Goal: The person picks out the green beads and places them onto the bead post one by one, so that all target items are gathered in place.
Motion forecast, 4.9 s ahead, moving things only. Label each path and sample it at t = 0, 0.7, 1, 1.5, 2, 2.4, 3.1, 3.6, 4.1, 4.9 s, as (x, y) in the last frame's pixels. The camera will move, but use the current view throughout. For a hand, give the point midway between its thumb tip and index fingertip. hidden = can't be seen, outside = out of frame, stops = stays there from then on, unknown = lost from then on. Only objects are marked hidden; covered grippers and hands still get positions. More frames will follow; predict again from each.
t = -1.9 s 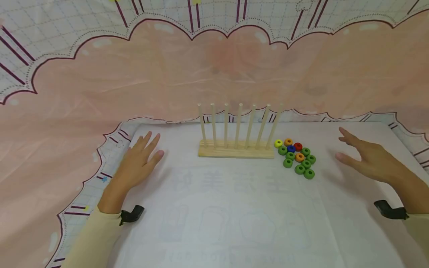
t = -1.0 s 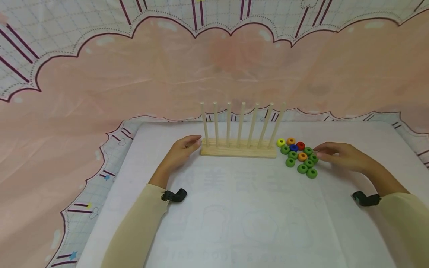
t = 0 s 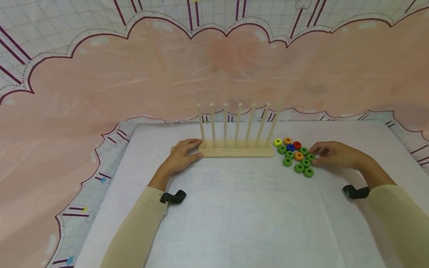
green wooden bead: (310, 158) (313, 155) (313, 152) (312, 143) (308, 134) (303, 130) (291, 112) (286, 99) (271, 98) (267, 107)
right hand: (303, 158) (308, 155) (308, 152) (305, 144) (301, 135) (297, 131) (286, 113) (282, 100) (266, 99) (261, 108)

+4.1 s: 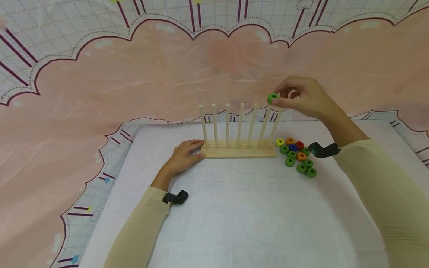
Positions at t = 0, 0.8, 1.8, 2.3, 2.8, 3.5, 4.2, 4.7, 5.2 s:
green wooden bead: (273, 98) (269, 108) (268, 108) (265, 123) (258, 147) stops
right hand: (268, 99) (263, 108) (263, 108) (263, 108) (268, 111) (291, 132) (302, 147) (301, 151) (300, 152)

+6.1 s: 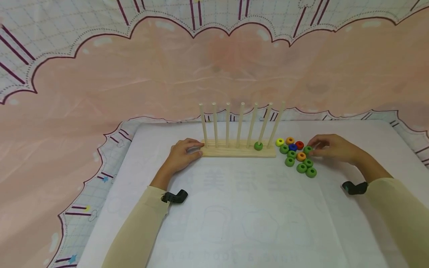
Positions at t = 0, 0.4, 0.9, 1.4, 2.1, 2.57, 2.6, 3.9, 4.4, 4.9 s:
green wooden bead: (308, 150) (308, 146) (304, 139) (302, 132) (295, 125) (294, 115) (294, 114) (272, 100) (269, 106) (268, 107)
right hand: (302, 150) (303, 147) (299, 140) (296, 134) (290, 125) (288, 115) (288, 114) (266, 99) (264, 106) (264, 106)

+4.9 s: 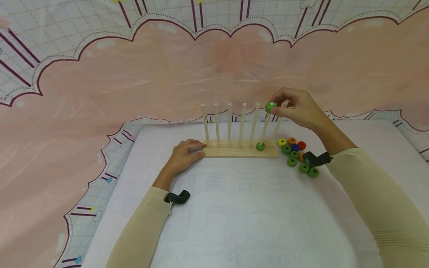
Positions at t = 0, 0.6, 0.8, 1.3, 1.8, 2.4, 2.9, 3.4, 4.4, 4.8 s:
green wooden bead: (270, 107) (270, 108) (270, 108) (269, 114) (261, 143) stops
right hand: (265, 106) (265, 108) (265, 108) (264, 107) (268, 107) (280, 117) (289, 133) (300, 148) (306, 161) (305, 162)

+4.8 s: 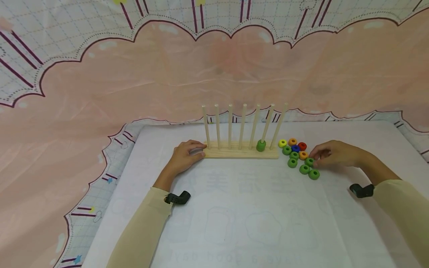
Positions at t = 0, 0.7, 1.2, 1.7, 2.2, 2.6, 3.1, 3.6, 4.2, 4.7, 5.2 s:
green wooden bead: (310, 162) (310, 157) (311, 157) (310, 152) (304, 141) (300, 130) (299, 113) (291, 93) (273, 98) (273, 101) (273, 103)
right hand: (306, 163) (304, 158) (306, 157) (304, 153) (300, 142) (297, 132) (296, 115) (288, 96) (270, 99) (269, 100) (270, 103)

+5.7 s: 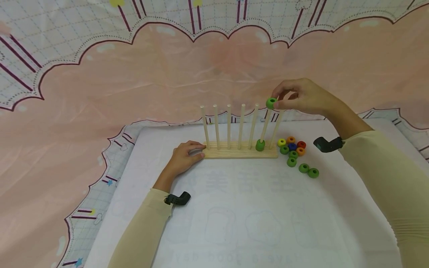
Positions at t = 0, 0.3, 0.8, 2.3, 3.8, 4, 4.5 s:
green wooden bead: (271, 103) (271, 104) (262, 140) stops
right hand: (268, 103) (268, 103) (268, 103) (300, 138) (309, 169) (309, 171) (308, 166)

